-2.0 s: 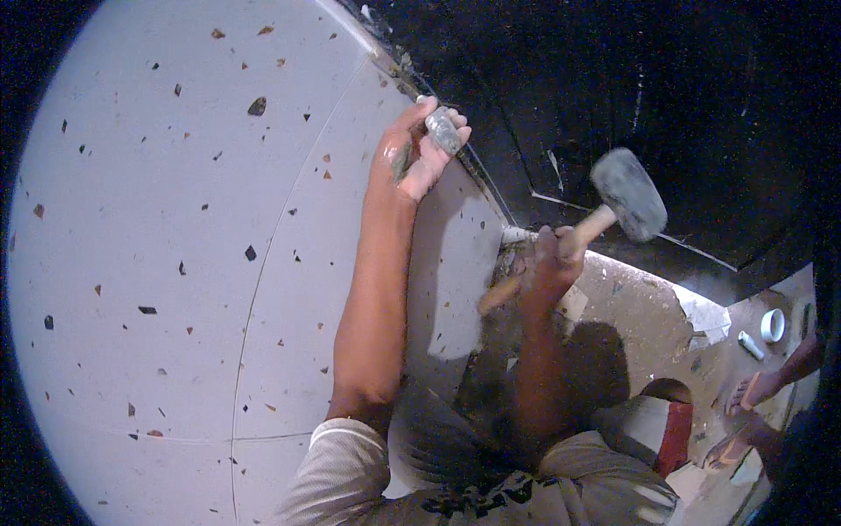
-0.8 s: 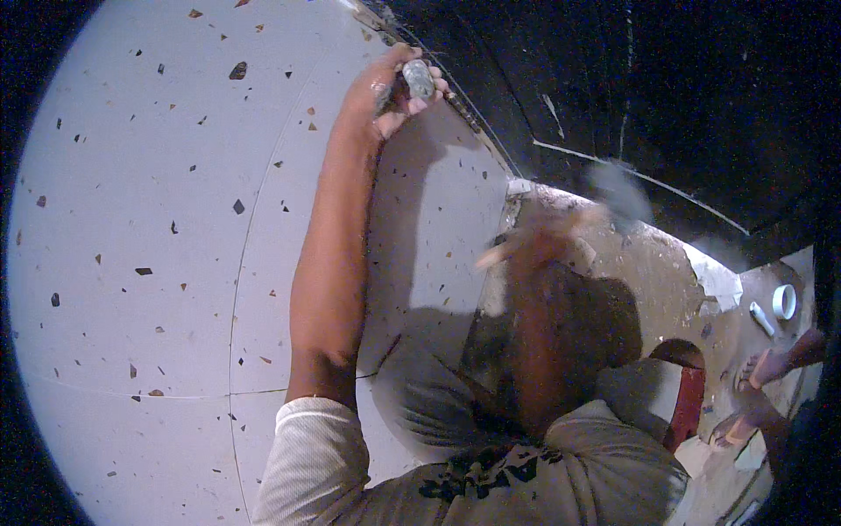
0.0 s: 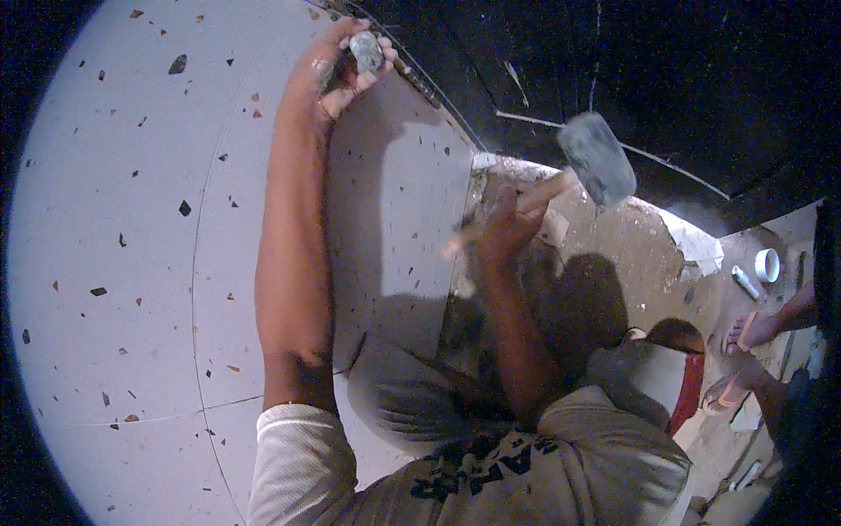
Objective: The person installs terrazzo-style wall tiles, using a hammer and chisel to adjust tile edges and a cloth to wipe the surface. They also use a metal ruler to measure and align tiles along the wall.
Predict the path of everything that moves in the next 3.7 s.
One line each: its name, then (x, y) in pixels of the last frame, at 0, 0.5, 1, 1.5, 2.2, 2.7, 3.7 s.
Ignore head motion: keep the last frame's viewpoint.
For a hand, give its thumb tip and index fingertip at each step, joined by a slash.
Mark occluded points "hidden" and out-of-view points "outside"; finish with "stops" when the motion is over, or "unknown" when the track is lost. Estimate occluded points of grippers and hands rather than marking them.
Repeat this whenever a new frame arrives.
rubber mallet with wooden handle: (568, 179) (517, 197) (441, 164) (491, 219) (501, 244) stops
putty knife with crusted handle: (365, 51) (370, 55) (368, 63) (382, 54) (400, 37) (401, 35) (415, 33)
left hand: (364, 24)/(372, 35) (365, 24)/(377, 34) (364, 32)/(377, 42) (369, 27)/(381, 34) (384, 24)/(404, 22) (390, 22)/(402, 21) (406, 19)/(415, 17)
right hand: (495, 194)/(525, 183) (471, 213)/(484, 204) (454, 200)/(472, 181) (488, 219)/(494, 213) (321, 3)/outside outside outside

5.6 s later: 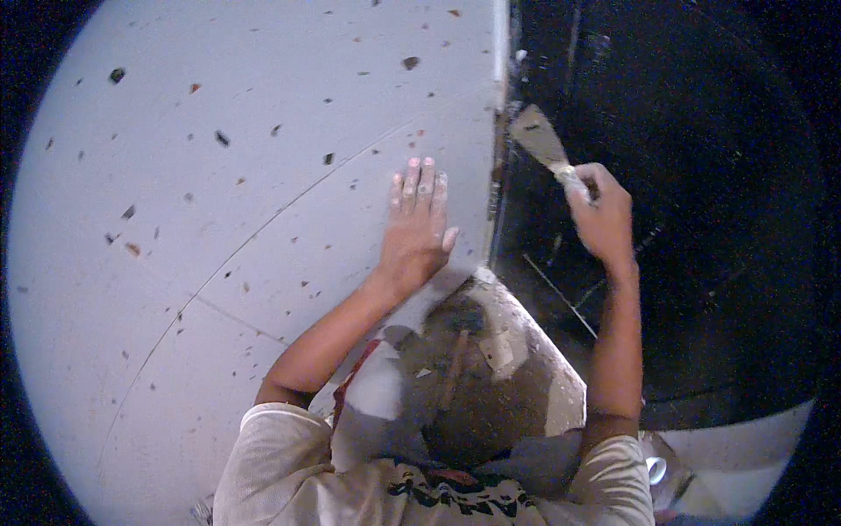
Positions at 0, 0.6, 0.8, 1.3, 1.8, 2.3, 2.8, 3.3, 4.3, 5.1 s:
putty knife with crusted handle: (553, 158) (559, 164) (565, 166) (561, 164) (559, 176) (512, 230) (510, 363) (507, 369) hidden hidden
green and white striped cloth: hidden (322, 456) (322, 456) (322, 456) (322, 456) (322, 456) (311, 421) (285, 446) outside hidden
left hand: (456, 232)/(442, 177) (299, 281)/(228, 261) (277, 305)/(213, 286) (309, 351)/(278, 331) (343, 385)/(330, 361) (342, 434)/(326, 417) (328, 442)/(321, 444) (280, 466)/(284, 467) (341, 504)/(345, 503) (272, 502)/(282, 489)
right hand: (575, 184)/(579, 176) (575, 177)/(573, 170) (576, 176)/(574, 172) (578, 177)/(575, 169) (576, 187)/(572, 180) (536, 232)/(537, 229) (514, 352)/(518, 348) (491, 347)/(490, 336) (416, 248)/(423, 240) unknown

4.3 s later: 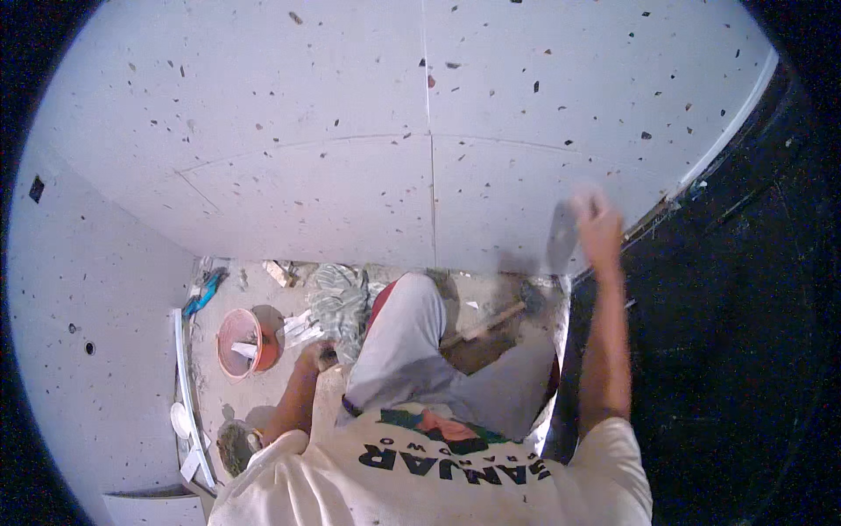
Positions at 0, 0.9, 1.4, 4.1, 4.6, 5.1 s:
green and white striped cloth: (338, 305) (135, 319) (150, 312) (216, 233) (173, 234) (195, 210)
left hand: (332, 342)/(334, 344) (307, 296)/(318, 294) (278, 274)/(273, 259) (269, 185)/(245, 180) (195, 174)/(172, 176) (218, 183)/(204, 177)

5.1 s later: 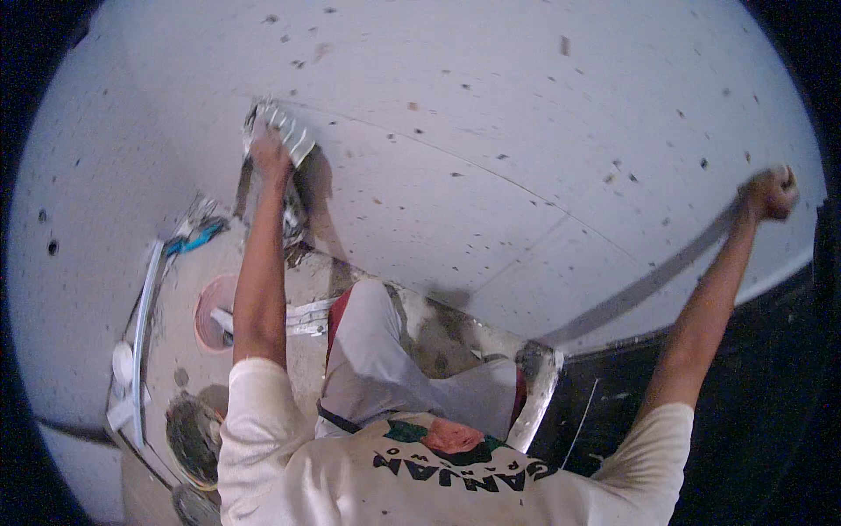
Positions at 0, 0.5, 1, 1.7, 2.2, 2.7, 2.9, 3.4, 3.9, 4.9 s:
green and white striped cloth: (277, 155) (343, 182) (445, 229) (449, 327) (445, 306) (449, 310) (386, 371) (297, 381) (176, 362) (56, 293)
left hand: (279, 129)/(264, 114) (331, 150)/(322, 130) (479, 220)/(492, 195) (443, 287)/(440, 281) (432, 289)/(426, 292) (422, 313)/(400, 315) (361, 341)/(334, 338) (242, 371)/(233, 377) (129, 356)/(135, 361) (56, 296)/(60, 305)
right hand: (781, 168)/(784, 170) (775, 164)/(778, 162) (783, 170)/(786, 168) (757, 175)/(763, 173) (745, 196)/(749, 195) (562, 416)/(560, 412) (514, 483)/(514, 477) (593, 383)/(587, 385) (549, 426)/(553, 421) (468, 443)/(480, 437)

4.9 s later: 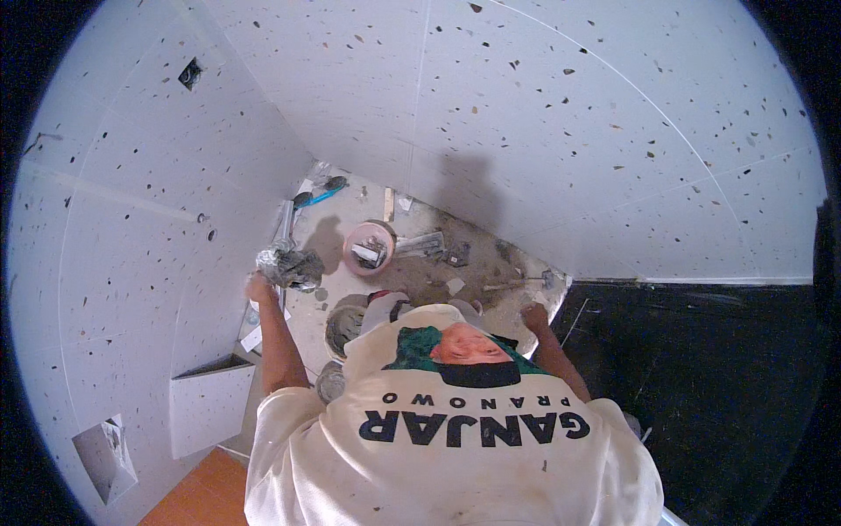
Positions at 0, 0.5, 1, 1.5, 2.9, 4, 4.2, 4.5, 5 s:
green and white striped cloth: (289, 267) (331, 267) stops
left hand: (267, 267)/(266, 271) (291, 289)/(287, 291) (347, 300)/(343, 302) (345, 288)/(343, 291) (387, 342)/(387, 343) (373, 364)/(373, 363) (375, 357)/(374, 355) (373, 342)/(366, 345) (415, 274)/(402, 252)
right hand: (520, 313)/(525, 313) (512, 313)/(515, 312) (515, 313)/(519, 313) (515, 313)/(516, 313) (516, 321)/(516, 321) (525, 323)/(526, 322) (523, 338)/(524, 338) (521, 336)/(526, 337) (532, 315)/(535, 316)

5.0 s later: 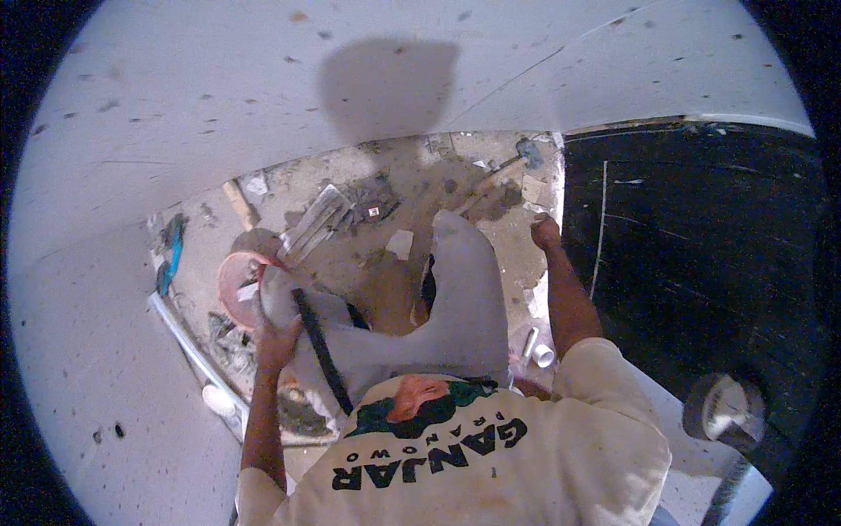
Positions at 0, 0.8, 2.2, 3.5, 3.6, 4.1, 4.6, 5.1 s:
putty knife with crusted handle: (535, 208) (535, 208) (342, 189) (138, 259) (135, 265) (130, 278) (133, 289) (134, 302)
left hand: (303, 323)/(265, 296) (376, 202)/(368, 184) (337, 202)/(333, 177) (144, 215)/(159, 217) (142, 219)/(156, 223) (133, 222)/(145, 229) (129, 220)/(141, 229) (121, 227)/(134, 233)
right hand: (533, 225)/(536, 222) (505, 193)/(511, 183) (435, 209)/(433, 207) (470, 176)/(475, 172) (473, 173)/(476, 173) (497, 165)/(500, 167) (488, 181)/(497, 178) (487, 174)/(496, 173)

